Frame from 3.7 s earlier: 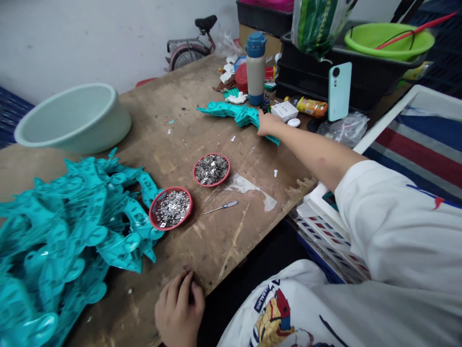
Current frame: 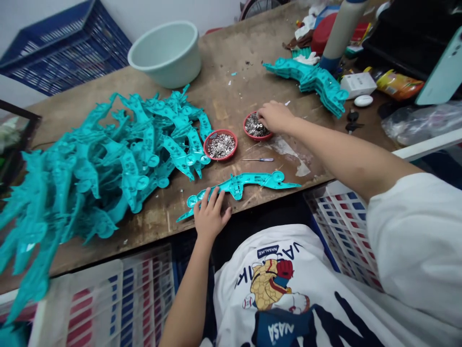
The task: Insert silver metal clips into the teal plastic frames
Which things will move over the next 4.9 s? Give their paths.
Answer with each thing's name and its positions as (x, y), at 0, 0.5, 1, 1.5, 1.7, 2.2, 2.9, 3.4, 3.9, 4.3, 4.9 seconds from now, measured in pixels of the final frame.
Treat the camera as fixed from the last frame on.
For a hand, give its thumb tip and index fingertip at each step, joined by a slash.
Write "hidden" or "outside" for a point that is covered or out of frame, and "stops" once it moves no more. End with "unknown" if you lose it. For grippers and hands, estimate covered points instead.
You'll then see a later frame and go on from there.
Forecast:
silver metal clip: hidden hidden (260, 161) (256, 165) (256, 166) (255, 170) hidden hidden hidden hidden hidden
silver metal clip: hidden hidden hidden hidden hidden hidden hidden hidden (228, 139) (235, 151) (251, 165)
left hand: (228, 205)/(224, 191) (228, 205)/(223, 190) (250, 190)/(251, 176) (250, 188)/(249, 172) (250, 188)/(250, 172) (249, 188)/(249, 172) (219, 147)/(218, 146) (218, 144)/(220, 139) (229, 139)/(224, 134) (237, 151)/(233, 147) (240, 196)/(246, 186)
right hand: (261, 119)/(260, 119) (261, 106)/(255, 110) (264, 163)/(259, 164) (260, 164)/(255, 167) (258, 166)/(254, 168) (257, 168)/(259, 168) (257, 164)/(259, 162) (246, 161)/(252, 164) (243, 152)/(238, 149) (235, 154)/(233, 154) (251, 167)/(250, 169)

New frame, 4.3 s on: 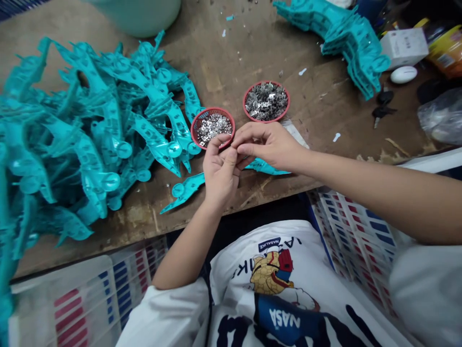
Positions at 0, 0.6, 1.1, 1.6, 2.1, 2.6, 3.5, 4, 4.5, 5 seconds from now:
small thin screwdriver: (253, 150) (253, 150) (253, 150) (253, 150) (253, 150) (259, 149) (261, 180) (255, 179) (266, 162) (265, 159)
silver metal clip: (232, 146) (252, 159) (247, 171) (243, 174) (242, 173) hidden hidden hidden hidden hidden
left hand: (235, 148)/(229, 138) (238, 194)/(244, 181) (236, 193)/(244, 179) (236, 193)/(244, 179) (236, 193)/(244, 179) (235, 193)/(243, 177) (240, 190)/(237, 167) (238, 188)/(240, 169) (236, 188)/(242, 174) (236, 189)/(242, 175)
right hand: (232, 151)/(228, 148) (251, 162)/(249, 163) (248, 170)/(247, 174) (247, 174)/(246, 175) (247, 173)/(246, 175) (254, 155)/(249, 151) (258, 181)/(261, 180) (251, 179)/(253, 181) (250, 169)/(254, 169) (241, 174)/(244, 175)

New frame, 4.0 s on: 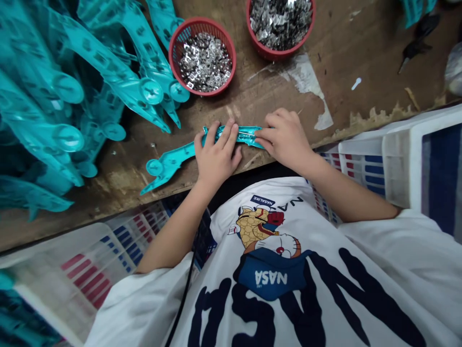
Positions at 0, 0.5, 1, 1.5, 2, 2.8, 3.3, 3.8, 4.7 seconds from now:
teal plastic frame: (217, 141) (217, 141) (217, 141) (217, 141) (217, 141) (217, 141) (217, 141) (211, 144) outside
small thin screwdriver: (254, 138) (270, 118) (266, 114) (269, 109) (263, 123) (258, 120) (269, 109) (259, 82) (259, 82)
left hand: (239, 148)/(240, 125) (236, 149)/(242, 131) (236, 149)/(242, 133) (236, 149)/(243, 132) (235, 150)/(243, 132) (235, 151)/(243, 131) (235, 149)/(243, 132) (240, 162)/(249, 142) (163, 100)/(106, 62)
right hand: (254, 138)/(254, 139) (260, 122)/(260, 124) (247, 130)/(247, 132) (250, 125)/(249, 126) (246, 136)/(244, 133) (242, 131)/(243, 129) (257, 111)/(257, 109) (267, 144)/(259, 129) (332, 22)/(340, 2)

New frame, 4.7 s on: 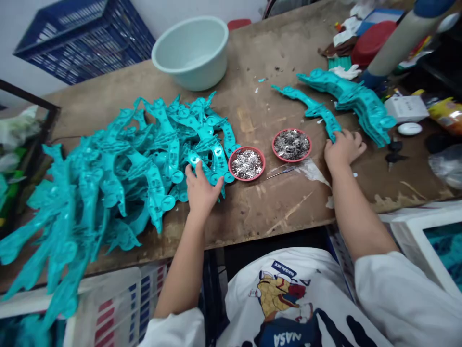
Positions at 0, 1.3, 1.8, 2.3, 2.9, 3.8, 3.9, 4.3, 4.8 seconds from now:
teal plastic frame: hidden (256, 126) (262, 204) (253, 200) stops
left hand: (221, 179)/(201, 163) (261, 200)/(244, 186) (273, 243)/(284, 235) (258, 217)/(260, 204) stops
right hand: (329, 141)/(332, 131) (281, 208)/(276, 174) (282, 199)/(268, 196) (287, 155)/(286, 153) (293, 152)/(291, 153) (297, 141)/(293, 137) (296, 140)/(293, 137) (293, 145)/(292, 141) (291, 135)/(294, 138)

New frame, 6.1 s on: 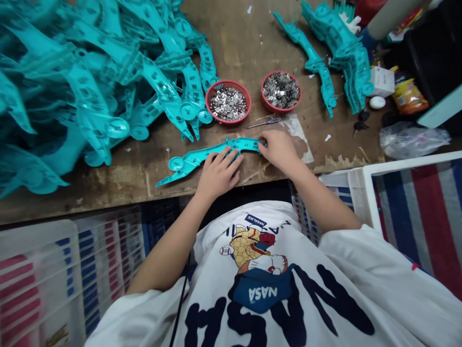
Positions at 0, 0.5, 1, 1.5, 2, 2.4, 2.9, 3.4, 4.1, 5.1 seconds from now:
silver metal clip: hidden hidden hidden hidden hidden hidden hidden (231, 92) (261, 150) (241, 148)
left hand: (237, 171)/(243, 158) (236, 169)/(241, 155) (235, 170)/(241, 157) (236, 172)/(243, 159) (234, 170)/(236, 161) (233, 168)/(233, 160) (232, 170)/(234, 162) (233, 171)/(237, 162) (234, 170)/(240, 156) (239, 168)/(245, 153)
right hand: (260, 144)/(257, 144) (263, 147)/(257, 139) (230, 109)/(225, 105) (230, 98)/(227, 97) (244, 117)/(242, 113) (252, 127)/(248, 125) (236, 100)/(230, 99) (224, 93)/(229, 98) (259, 147)/(257, 150) (245, 147)/(241, 152)

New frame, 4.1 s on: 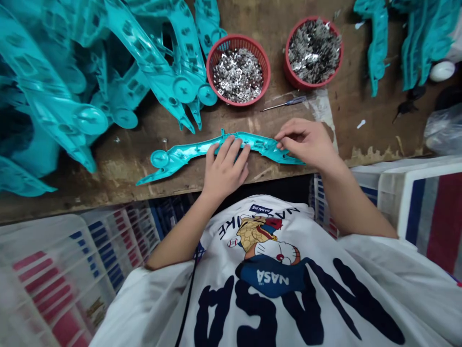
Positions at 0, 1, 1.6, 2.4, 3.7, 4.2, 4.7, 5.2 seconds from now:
small thin screwdriver: (284, 104) (284, 104) (284, 104) (285, 110) (281, 136) (273, 122) (269, 127) (284, 121)
silver metal clip: (279, 144) (253, 138) (251, 139) hidden hidden hidden hidden hidden
left hand: (244, 164)/(250, 146) (250, 162)/(257, 144) (249, 163)/(256, 142) (249, 162)/(259, 143) (252, 157)/(259, 133) (250, 157)/(261, 136) (250, 157)/(260, 137) (249, 155)/(258, 138)
right hand: (277, 140)/(273, 143) (258, 138)/(252, 143) (259, 139)/(247, 144) (288, 111)/(281, 110) (277, 135)/(271, 134) (268, 124)/(260, 123) (266, 133)/(256, 129) (278, 134)/(271, 122)

